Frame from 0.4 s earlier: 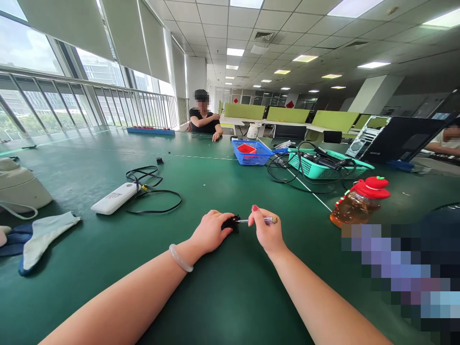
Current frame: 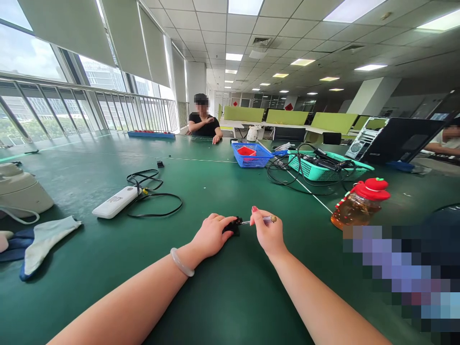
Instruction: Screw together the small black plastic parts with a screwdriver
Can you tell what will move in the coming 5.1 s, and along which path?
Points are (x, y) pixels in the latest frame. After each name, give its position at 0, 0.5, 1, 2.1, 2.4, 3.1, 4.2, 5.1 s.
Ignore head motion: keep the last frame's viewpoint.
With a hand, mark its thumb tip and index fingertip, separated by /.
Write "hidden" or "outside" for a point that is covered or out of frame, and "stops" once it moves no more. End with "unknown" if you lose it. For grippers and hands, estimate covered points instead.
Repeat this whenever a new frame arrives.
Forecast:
slim screwdriver with clear handle: (259, 220) (257, 222) (259, 222) (255, 222) (254, 222) (242, 233) (247, 225) (267, 216)
left hand: (232, 232)/(237, 218) (231, 234)/(235, 220) (231, 235)/(235, 224) (232, 236)/(235, 224) (232, 237)/(237, 225) (235, 237)/(238, 229) (233, 235)/(237, 230) (218, 223)/(223, 222)
right hand: (253, 207)/(253, 227) (248, 209)/(253, 228) (250, 208)/(251, 229) (246, 209)/(249, 231) (245, 209)/(248, 232) (232, 223)/(238, 243) (235, 216)/(239, 234) (267, 201)/(265, 221)

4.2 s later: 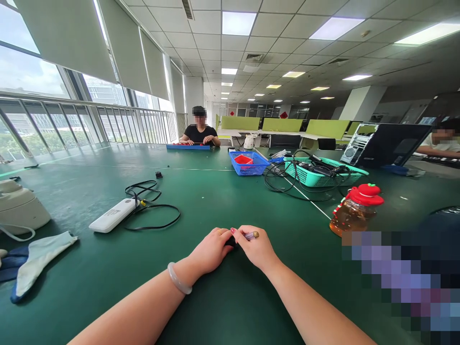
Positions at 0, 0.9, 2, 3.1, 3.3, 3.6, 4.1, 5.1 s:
slim screwdriver with clear handle: (246, 236) (266, 226) (242, 239) (262, 222) (254, 227) (258, 232) (256, 233) (255, 235)
black plastic housing: (231, 241) (228, 241) hidden (231, 248) (231, 249) (228, 251) (127, 277) (96, 277)
small black plastic insert: hidden (242, 236) hidden (238, 247) (239, 248) hidden hidden (78, 260)
black plastic cover: hidden (216, 231) hidden hidden hidden hidden hidden (74, 289)
left hand: (232, 247)/(236, 242) (216, 235)/(222, 233) (237, 251)/(239, 237) (237, 255)/(239, 243) (237, 256)/(238, 245) (229, 256)/(229, 248) (124, 277)/(136, 266) (73, 265)/(89, 247)
right hand: (233, 228)/(238, 246) (264, 211)/(264, 231) (237, 252)/(229, 246) (258, 218)/(253, 227) (249, 227)/(245, 227) (251, 221)/(254, 239) (249, 222)/(253, 240) (248, 223)/(252, 242)

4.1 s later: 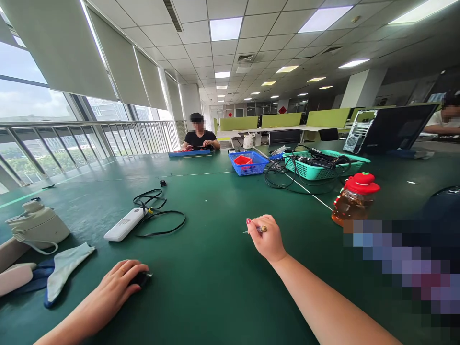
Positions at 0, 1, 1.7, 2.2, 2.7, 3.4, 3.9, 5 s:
black plastic housing: (142, 280) (114, 282) (114, 282) (114, 282) (114, 282) (117, 280) (117, 280) (117, 285)
small black plastic insert: hidden (98, 267) (96, 274) (94, 278) (99, 277) hidden hidden hidden
left hand: (139, 280)/(149, 270) (94, 272)/(106, 256) unknown

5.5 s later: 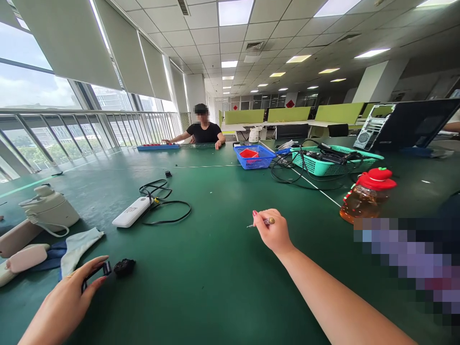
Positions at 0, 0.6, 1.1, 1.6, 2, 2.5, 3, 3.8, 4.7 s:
slim screwdriver with clear handle: (262, 223) (272, 225) (282, 228) (267, 234) (267, 237) (265, 240) (262, 244) (259, 244) (253, 257)
black plastic housing: (124, 268) (126, 267) (126, 267) (126, 265) (133, 261) (233, 233) (240, 232) stops
left hand: (102, 270)/(106, 257) (123, 272)/(133, 254) (125, 269)/(135, 255) (127, 269)/(134, 251) (136, 263)/(141, 252) (233, 237)/(237, 229) (242, 236)/(247, 224) stops

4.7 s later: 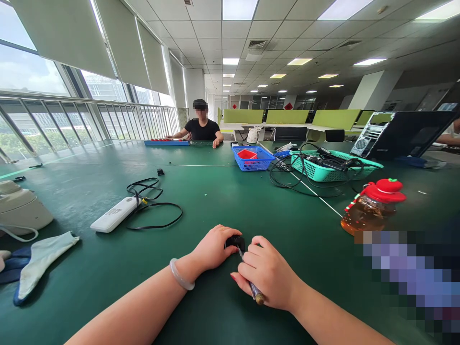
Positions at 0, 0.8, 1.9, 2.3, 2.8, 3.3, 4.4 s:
slim screwdriver with clear handle: (250, 278) (251, 275) (250, 275) (248, 278) (251, 271) (269, 238) (263, 246)
right hand: (236, 269)/(247, 279) (237, 269)/(247, 278) (236, 268)/(246, 276) (234, 271)/(245, 279) (237, 271)/(247, 274) (262, 226)/(264, 245) (251, 233)/(260, 256)

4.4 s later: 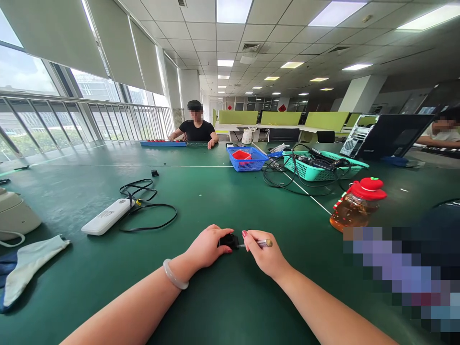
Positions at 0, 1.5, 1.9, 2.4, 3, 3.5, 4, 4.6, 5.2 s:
slim screwdriver with clear handle: (255, 244) (260, 246) (251, 243) (249, 245) (275, 228) (276, 226) (262, 235) (264, 235) (268, 234)
small black plastic insert: hidden (250, 234) (250, 234) (250, 234) (250, 234) (250, 234) (240, 239) (240, 246) hidden
left hand: (231, 250)/(234, 232) (235, 258)/(239, 240) (236, 258)/(241, 239) (234, 247)/(240, 234) (218, 234)/(226, 231) (220, 238)/(230, 232) (236, 253)/(242, 235) (240, 261)/(243, 238) (242, 273)/(244, 265)
right hand: (244, 232)/(253, 254) (248, 234)/(255, 255) (237, 240)/(243, 251) (238, 239)/(242, 250) (272, 216)/(271, 234) (274, 213)/(272, 231) (256, 223)/(258, 240) (260, 220)/(263, 240) (262, 220)/(265, 240)

